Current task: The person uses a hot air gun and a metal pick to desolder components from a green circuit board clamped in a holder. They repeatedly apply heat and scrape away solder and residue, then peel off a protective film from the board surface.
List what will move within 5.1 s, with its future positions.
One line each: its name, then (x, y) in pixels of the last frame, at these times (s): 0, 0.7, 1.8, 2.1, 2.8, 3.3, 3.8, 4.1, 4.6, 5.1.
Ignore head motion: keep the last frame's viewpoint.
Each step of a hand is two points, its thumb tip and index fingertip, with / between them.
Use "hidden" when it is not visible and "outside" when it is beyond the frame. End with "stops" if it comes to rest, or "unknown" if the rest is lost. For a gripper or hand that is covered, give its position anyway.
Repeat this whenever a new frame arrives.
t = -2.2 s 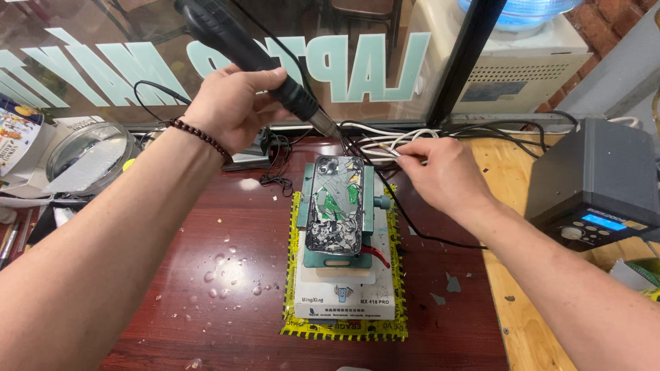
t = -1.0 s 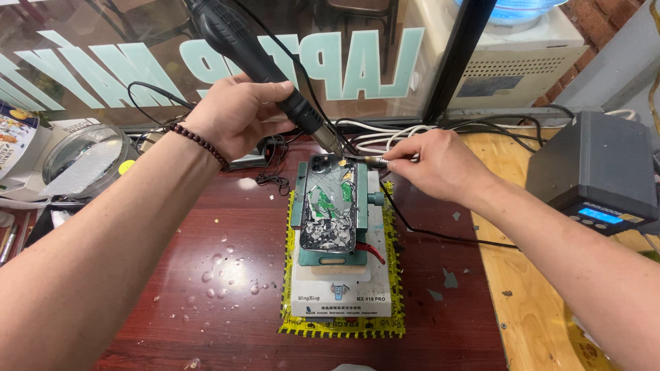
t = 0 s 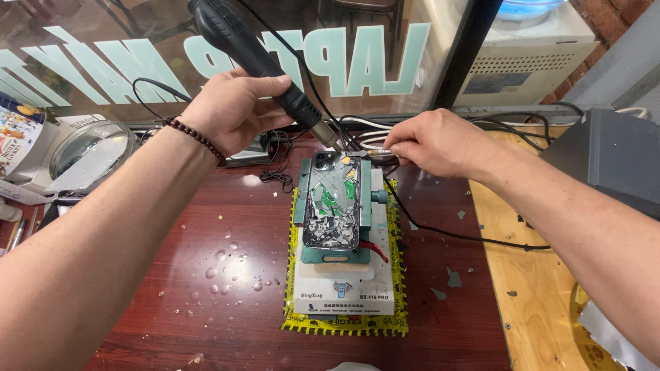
black hot air gun: (263, 70) (267, 68) (224, 102) (224, 116) (207, 129) (204, 133) (203, 136) (202, 140) (205, 139) (208, 138)
metal pick: (382, 153) (380, 155) (382, 147) (350, 137) (334, 137) (330, 138) (325, 135) (365, 111) (385, 142) (385, 186)
left hand: (284, 79)/(280, 78) (287, 79)/(285, 80) (233, 107)/(231, 106) (234, 125)/(233, 120) (215, 138)/(213, 134) (212, 143)/(210, 138) (213, 146)/(210, 140) (211, 150)/(209, 144) (214, 150)/(212, 146) (215, 149)/(217, 145)
right hand: (394, 148)/(387, 146) (387, 154)/(379, 156) (382, 144)/(378, 150) (341, 162)/(349, 151) (344, 153)/(345, 147) (341, 161)/(345, 157) (335, 155)/(335, 145) (370, 140)/(372, 136) (372, 155)/(374, 163) (368, 202)/(370, 197)

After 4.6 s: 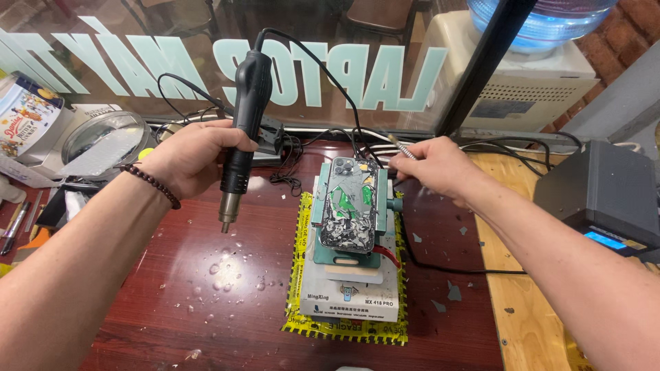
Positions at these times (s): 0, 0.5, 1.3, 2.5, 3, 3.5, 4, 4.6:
black hot air gun: (244, 133) (247, 132) (240, 142) (238, 167) (224, 195) (317, 95) (379, 89) (391, 95)
metal pick: (406, 151) (405, 192) (392, 158) (395, 243) (376, 253) (400, 247) (413, 243) (409, 243)
left hand: (252, 143)/(249, 140) (253, 143)/(254, 139) (241, 156)/(242, 151) (237, 179)/(244, 174) (225, 206)/(231, 200) (333, 101)/(338, 106) (397, 116)/(398, 107) (405, 120)/(407, 108)
right hand: (394, 163)/(394, 170) (388, 206)/(388, 202) (375, 166)/(378, 171) (365, 253)/(379, 264) (354, 257)/(369, 267) (402, 265)/(405, 245) (418, 259)/(418, 246) (414, 256)/(413, 243)

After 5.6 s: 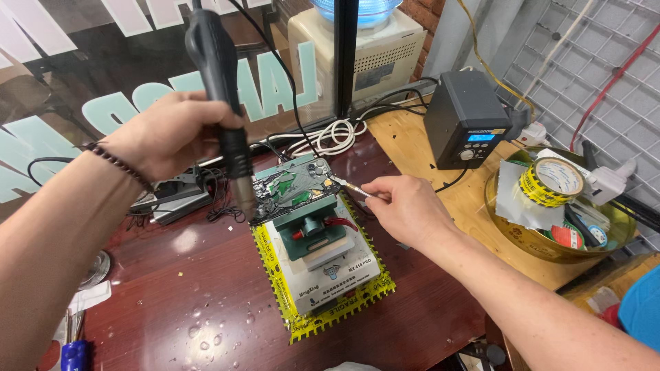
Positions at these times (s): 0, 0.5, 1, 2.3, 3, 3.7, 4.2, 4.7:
black hot air gun: (225, 107) (208, 107) (268, 92) (232, 89) (259, 89) (141, 162) (147, 169) (151, 192)
metal pick: (359, 191) (350, 196) (345, 201) (346, 197) (346, 203) (316, 167) (304, 170) (355, 152)
left hand: (236, 120)/(236, 113) (223, 118)/(221, 115) (284, 100)/(283, 97) (250, 98)/(247, 95) (276, 100)/(274, 97) (156, 173)/(156, 169) (163, 180)/(166, 176) (163, 205)/(166, 197)
right hand: (369, 202)/(365, 192) (360, 205)/(357, 195) (352, 211)/(347, 200) (353, 208)/(349, 199) (354, 206)/(347, 203) (315, 188)/(313, 176) (314, 178)/(316, 170) (354, 166)/(353, 159)

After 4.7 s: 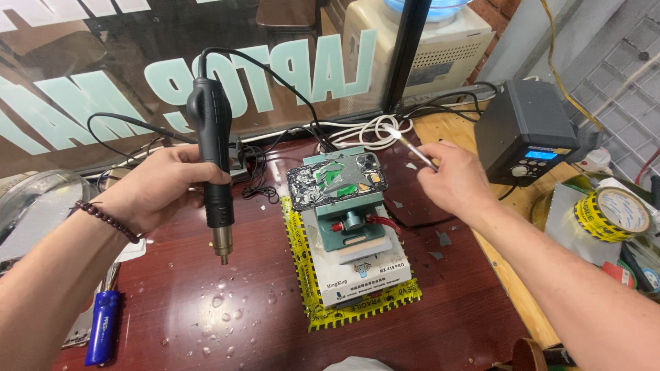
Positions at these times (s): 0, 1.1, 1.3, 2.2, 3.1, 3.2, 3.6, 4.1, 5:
black hot air gun: (213, 163) (214, 150) (235, 108) (317, 82) (324, 82) (325, 83) (326, 83) (283, 87) (273, 142)
metal pick: (418, 153) (413, 178) (401, 188) (413, 189) (409, 191) (409, 191) (406, 192) (408, 183) (386, 194)
left hand: (223, 177)/(225, 170) (225, 162)/(224, 158) (244, 121)/(244, 119) (334, 90)/(330, 90) (339, 90)/(333, 89) (341, 91)/(335, 89) (342, 91)/(336, 90) (289, 91)/(285, 94) (276, 149)/(282, 148)
right hand: (415, 167)/(414, 159) (421, 187)/(418, 180) (418, 198)/(412, 189) (427, 191)/(421, 188) (421, 195)/(411, 198) (422, 196)/(412, 197) (418, 196)/(410, 201) (417, 187)/(410, 184) (400, 195)/(394, 199)

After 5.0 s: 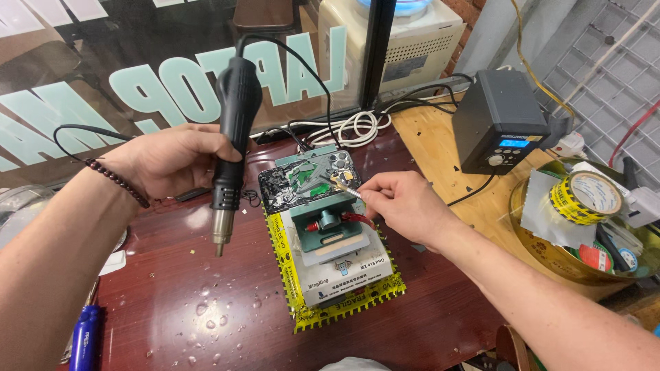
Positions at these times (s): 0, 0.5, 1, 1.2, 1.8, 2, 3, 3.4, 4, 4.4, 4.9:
black hot air gun: (232, 146) (217, 153) (264, 70) (275, 71) (277, 77) (279, 76) (280, 75) (243, 78) (255, 88) (270, 74) (268, 70)
metal pick: (353, 192) (358, 188) (360, 187) (361, 187) (373, 172) (365, 183) (357, 188) (357, 177) (363, 185) (363, 186) (369, 184)
left hand: (235, 154)/(243, 152) (219, 162)/(221, 153) (277, 74)/(275, 73) (288, 76)/(285, 77) (292, 80)/(290, 81) (295, 81)/(291, 80) (297, 84)/(294, 82) (254, 81)/(250, 85) (263, 88)/(265, 91) (284, 78)/(281, 78) (281, 75)/(279, 74)
right hand: (366, 192)/(362, 197) (371, 194)/(369, 191) (373, 194)/(371, 193) (372, 192)/(370, 190) (380, 179)/(376, 179) (377, 188)/(374, 187) (366, 189)/(361, 191) (363, 183)/(362, 181) (375, 190)/(373, 189) (374, 191)/(370, 190) (380, 189)/(378, 189)

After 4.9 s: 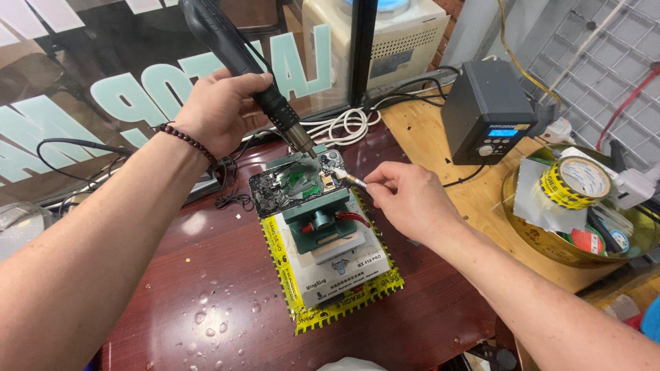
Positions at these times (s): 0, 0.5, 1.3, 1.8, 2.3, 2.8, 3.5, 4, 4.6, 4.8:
black hot air gun: (250, 72) (247, 72) (256, 79) (260, 81) (263, 79) (265, 79) (212, 97) (189, 131) (180, 140) (181, 141)
metal pick: (360, 182) (357, 184) (359, 177) (359, 181) (358, 183) (359, 184) (364, 193) (340, 146) (311, 146) (335, 109)
left hand: (263, 77)/(262, 76) (262, 77)/(259, 78) (272, 82)/(270, 83) (275, 84)/(273, 84) (278, 84)/(277, 82) (281, 83)/(279, 81) (223, 101)/(222, 104) (198, 139)/(199, 135) (190, 150)/(193, 148) (189, 153)/(194, 151)
right hand: (371, 187)/(369, 187) (369, 189)/(367, 188) (372, 184)/(370, 183) (371, 186)/(369, 186) (369, 187)/(364, 191) (370, 187)/(366, 189) (372, 187)/(371, 194) (329, 165)/(340, 157) (315, 157)/(321, 153) (334, 129)/(344, 134)

